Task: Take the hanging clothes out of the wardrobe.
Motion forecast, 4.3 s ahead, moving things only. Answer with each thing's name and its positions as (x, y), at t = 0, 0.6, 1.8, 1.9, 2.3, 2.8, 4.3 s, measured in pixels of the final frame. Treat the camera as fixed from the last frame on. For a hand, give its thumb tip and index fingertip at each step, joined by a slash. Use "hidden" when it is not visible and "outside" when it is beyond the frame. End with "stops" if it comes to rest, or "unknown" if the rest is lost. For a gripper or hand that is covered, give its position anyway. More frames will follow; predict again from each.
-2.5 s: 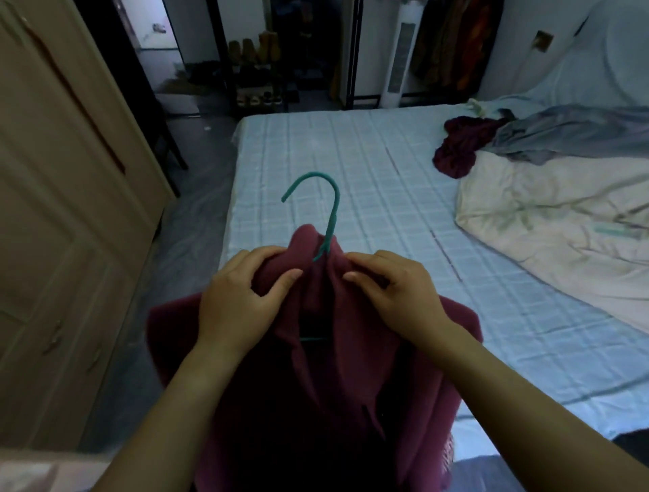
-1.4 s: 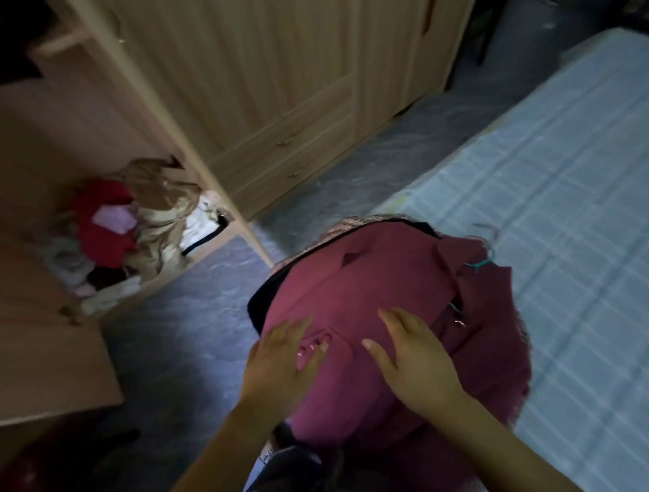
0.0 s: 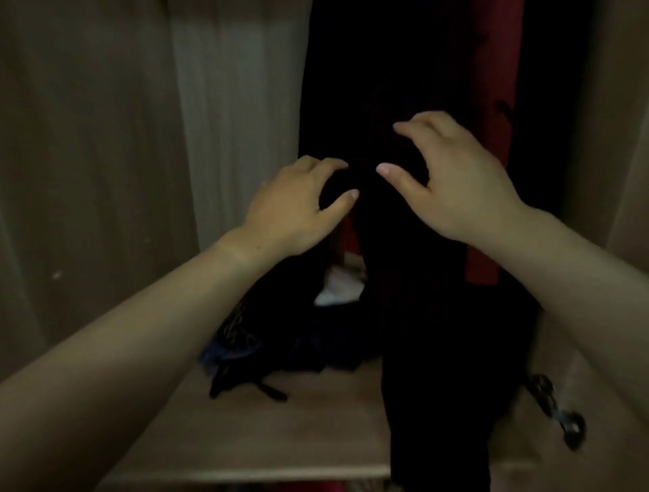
dark brown trousers on teal hanger: (396, 203) (379, 92) (383, 37) (381, 47) (357, 171) (360, 346) hidden
left hand: (356, 192)/(346, 163) (352, 26)/(346, 8) outside outside (321, 73)/(316, 50) (315, 239)/(319, 241) unknown
right hand: (384, 161)/(400, 115) outside outside outside (402, 67)/(399, 51) (400, 257)/(401, 247) unknown

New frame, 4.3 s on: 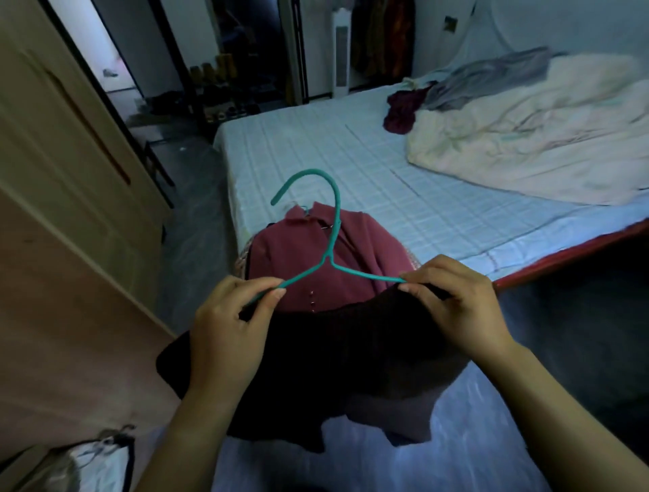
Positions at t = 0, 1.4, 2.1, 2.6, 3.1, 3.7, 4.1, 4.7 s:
dark brown trousers on teal hanger: (330, 365) (337, 184) stops
left hand: (278, 289)/(281, 280) (310, 220)/(290, 232) (89, 431)/(44, 467) unknown
right hand: (405, 282)/(403, 275) (332, 216)/(330, 215) (104, 376)/(95, 360) unknown

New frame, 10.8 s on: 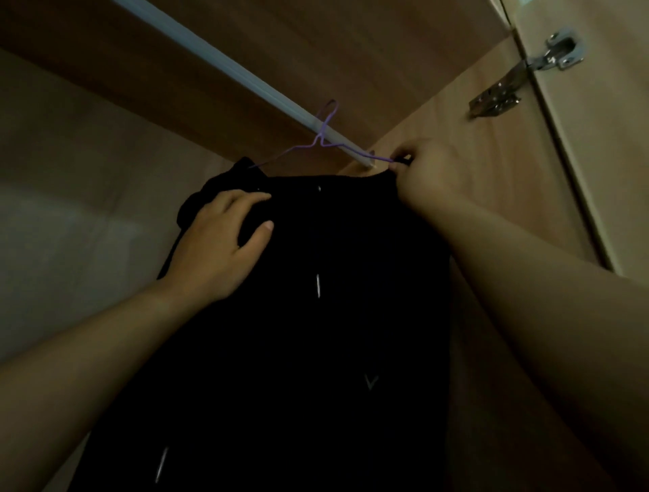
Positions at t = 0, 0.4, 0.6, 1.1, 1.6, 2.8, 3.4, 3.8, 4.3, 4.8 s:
left hand: (270, 221)/(269, 194) (237, 190)/(235, 160) (172, 239)/(157, 173) unknown
right hand: (395, 160)/(389, 158) (404, 124)/(400, 118) (384, 223)/(375, 211) outside unknown

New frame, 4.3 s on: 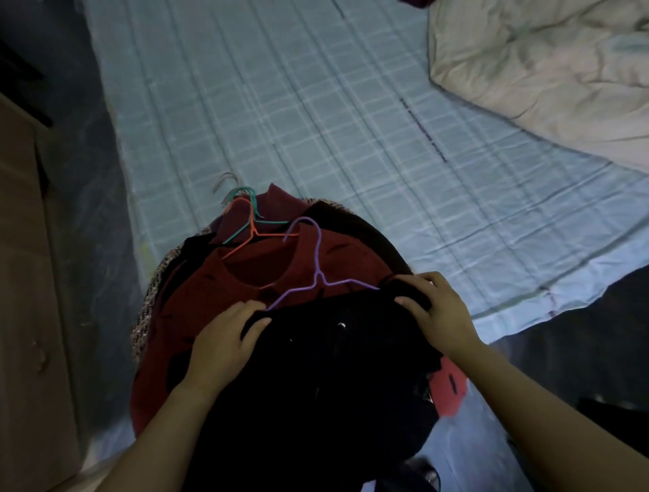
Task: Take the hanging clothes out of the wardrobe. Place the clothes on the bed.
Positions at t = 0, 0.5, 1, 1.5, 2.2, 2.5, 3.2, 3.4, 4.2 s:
red cardigan with black dashes on orange hanger: (238, 289) (238, 289) (238, 289) (238, 289) (238, 289) (238, 289) (278, 339) (285, 341) outside
black drawstring pants on purple hanger: (314, 391) (477, 441) outside (640, 192) (466, 204) stops
left hand: (266, 318)/(265, 309) (537, 397)/(499, 372) outside outside (499, 170)/(461, 175) (417, 229)/(383, 234) (214, 268)/(204, 265) (222, 263)/(217, 265) outside
right hand: (397, 297)/(396, 277) outside outside outside (512, 144)/(495, 127) (438, 195)/(417, 177) (296, 246)/(290, 227) (306, 243)/(298, 236) outside

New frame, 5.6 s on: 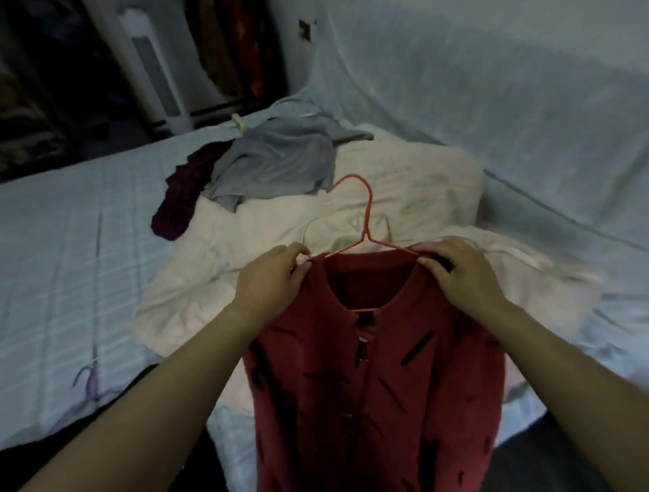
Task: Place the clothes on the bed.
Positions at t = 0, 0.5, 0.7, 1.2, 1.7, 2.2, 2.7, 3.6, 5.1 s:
red cardigan with black dashes on orange hanger: (370, 380) (354, 373) stops
left hand: (310, 264)/(307, 253) (205, 425)/(194, 402) outside unknown
right hand: (421, 261)/(415, 249) (285, 361)/(286, 333) outside/(179, 471) unknown

